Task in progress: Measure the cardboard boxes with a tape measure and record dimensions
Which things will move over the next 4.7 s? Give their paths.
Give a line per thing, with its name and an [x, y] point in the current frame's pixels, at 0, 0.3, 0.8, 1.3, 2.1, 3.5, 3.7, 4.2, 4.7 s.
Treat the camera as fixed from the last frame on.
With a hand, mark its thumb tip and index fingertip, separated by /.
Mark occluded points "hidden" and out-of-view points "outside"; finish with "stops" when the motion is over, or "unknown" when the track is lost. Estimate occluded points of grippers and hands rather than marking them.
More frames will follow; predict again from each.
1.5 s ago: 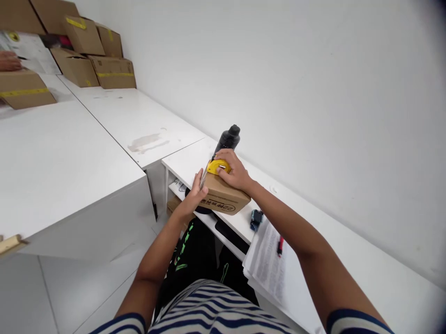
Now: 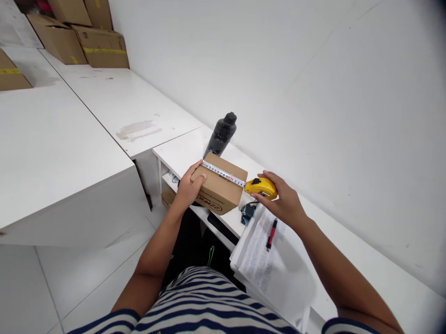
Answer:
small cardboard box with yellow tape: [222, 184] [217, 184] [219, 190] [220, 169] stops
yellow tape measure: [261, 187] [245, 175] [207, 157] [291, 201] [274, 245] stops
red and black pen: [271, 235] [271, 235] [271, 235] [271, 235] [271, 235] [311, 246] [312, 245] stops
left hand: [203, 175]/[202, 161] [204, 174]/[202, 161] [206, 174]/[195, 158] [253, 212]/[246, 195] [289, 247]/[274, 241] [290, 248]/[281, 242] [291, 246]/[279, 241] [289, 249]/[276, 241] [287, 253]/[275, 240]
right hand: [253, 194]/[262, 170] [237, 182]/[244, 156] [202, 163]/[201, 141] [276, 204]/[320, 186] [302, 227]/[288, 215] [292, 227]/[298, 242] [292, 227]/[299, 242] stops

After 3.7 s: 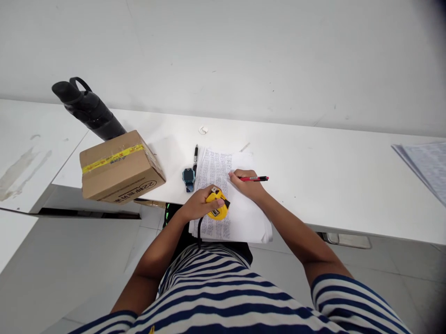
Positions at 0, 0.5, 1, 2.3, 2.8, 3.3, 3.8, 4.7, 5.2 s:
yellow tape measure: [217, 205] [217, 206] [216, 208] [217, 209] [189, 233] [144, 205] [163, 150] [164, 163] [159, 154]
red and black pen: [252, 179] [252, 178] [251, 179] [241, 169] [207, 173] stops
left hand: [224, 202]/[222, 198] [226, 204]/[219, 200] [225, 209]/[218, 200] [227, 210]/[221, 200] [193, 266]/[178, 222] [91, 225]/[114, 199] [33, 196]/[46, 201] [51, 188]/[63, 196] [52, 188]/[65, 197]
right hand: [229, 174]/[240, 184] [230, 174]/[242, 183] [231, 174]/[242, 183] [249, 167]/[244, 158] [202, 256]/[183, 205] [143, 218]/[149, 177] [164, 135]/[168, 126] [165, 167]/[166, 149] [167, 156]/[165, 143]

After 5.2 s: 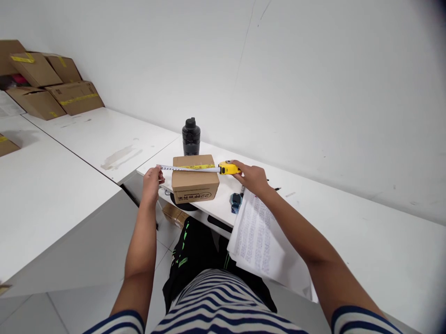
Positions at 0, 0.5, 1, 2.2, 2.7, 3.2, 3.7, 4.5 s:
yellow tape measure: [229, 168] [229, 165] [229, 153] [208, 180] [200, 187] [199, 191] [198, 187] [228, 167]
left hand: [160, 165]/[160, 173] [171, 168]/[170, 177] [171, 168]/[169, 174] [182, 148]/[178, 157] [199, 135]/[192, 131] [209, 147]/[206, 153] [207, 143]/[206, 151] [196, 189]/[192, 163]
right hand: [232, 172]/[231, 163] [230, 174]/[235, 164] [231, 160]/[231, 148] [201, 187]/[206, 172] [191, 187]/[200, 169] [187, 195]/[200, 177] [195, 191]/[201, 175] [227, 166]/[232, 157]

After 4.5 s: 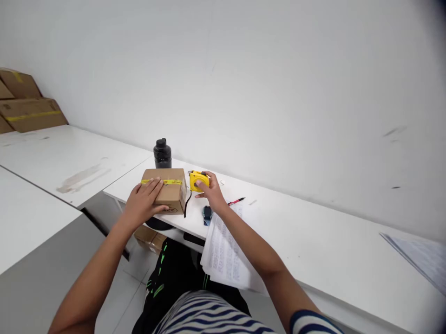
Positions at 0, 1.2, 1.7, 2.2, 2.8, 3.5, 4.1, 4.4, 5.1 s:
small cardboard box with yellow tape: [166, 190] [174, 201] [177, 194] [177, 193] [177, 194] [177, 187] stops
yellow tape measure: [199, 182] [162, 177] [204, 180] [210, 180] [206, 180] [178, 177] [224, 233] [242, 236] [242, 234]
red and black pen: [236, 203] [236, 203] [236, 203] [236, 203] [236, 203] [237, 201] [239, 199] [241, 193] [265, 222]
left hand: [170, 204]/[166, 180] [158, 190]/[156, 180] [159, 189]/[156, 180] [158, 188]/[157, 180] [159, 187]/[156, 179] [160, 191]/[151, 183] [229, 240]/[227, 226] [248, 244]/[246, 232] [248, 243]/[244, 232]
right hand: [198, 181]/[202, 172] [162, 186]/[155, 164] [202, 188]/[198, 167] [208, 188]/[205, 167] [203, 187]/[200, 167] [174, 184]/[172, 162] [241, 204]/[235, 194] [250, 197]/[247, 197] [247, 212]/[257, 224]

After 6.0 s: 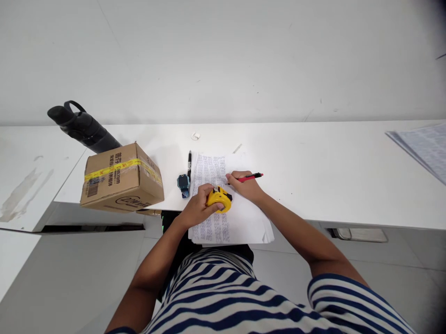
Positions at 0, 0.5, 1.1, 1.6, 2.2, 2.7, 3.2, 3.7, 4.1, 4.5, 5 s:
small cardboard box with yellow tape: [122, 177] [122, 177] [122, 177] [122, 177] [122, 177] [122, 177] [122, 177] [122, 177] [122, 177] [122, 177] [105, 208]
yellow tape measure: [220, 199] [220, 200] [220, 200] [220, 201] [217, 205] [188, 245] [116, 237] [151, 161] [146, 168] [125, 221] [133, 197]
red and black pen: [247, 177] [249, 177] [247, 177] [251, 169] [214, 180] stops
left hand: [222, 206]/[214, 189] [222, 205]/[218, 188] [221, 204]/[218, 188] [221, 204]/[219, 188] [219, 217]/[222, 203] [167, 273]/[176, 240] [63, 253]/[73, 253] [83, 188]/[87, 197] [72, 180]/[76, 192] [116, 141]/[116, 151] [106, 167]/[117, 161]
right hand: [225, 176]/[239, 185] [226, 176]/[238, 186] [227, 176]/[238, 186] [232, 165]/[233, 177] [242, 171]/[243, 157] [191, 256]/[203, 229] [141, 239]/[116, 233] [158, 167]/[155, 145] [151, 182]/[148, 158] [96, 243]/[100, 221] [125, 214]/[136, 175]

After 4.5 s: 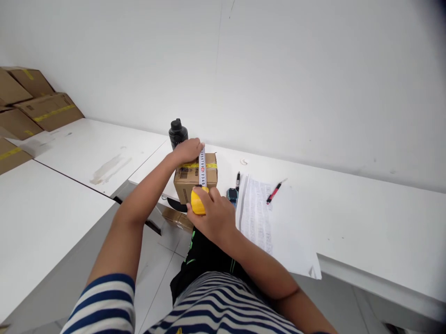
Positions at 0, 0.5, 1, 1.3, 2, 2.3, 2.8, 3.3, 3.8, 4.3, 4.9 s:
small cardboard box with yellow tape: [195, 176] [195, 184] [197, 184] [197, 189] [202, 187] [201, 183] [202, 183] [201, 188] [202, 180] stops
yellow tape measure: [199, 199] [220, 180] [231, 169] [189, 164] [209, 171] [233, 174] [244, 176] [198, 166] [187, 164] [242, 225] [262, 218]
red and black pen: [274, 193] [274, 193] [274, 193] [274, 193] [274, 193] [274, 193] [274, 193] [274, 193] [274, 193] [274, 193] [309, 206]
left hand: [205, 143]/[200, 149] [212, 155]/[209, 155] [181, 192]/[173, 174] [175, 189]/[169, 174] [182, 182]/[180, 169] [182, 181]/[182, 169] [182, 180]/[182, 169] [182, 181]/[181, 169] [182, 181]/[152, 165] [249, 237]/[243, 213] [270, 226]/[261, 216]
right hand: [191, 203]/[194, 190] [213, 190]/[225, 166] [225, 165]/[231, 154] [184, 166]/[183, 151] [205, 179]/[203, 163] [229, 182]/[227, 165] [240, 183]/[239, 164] [195, 173]/[193, 154] [183, 171]/[182, 152] [262, 235]/[250, 204] [284, 189]/[282, 195]

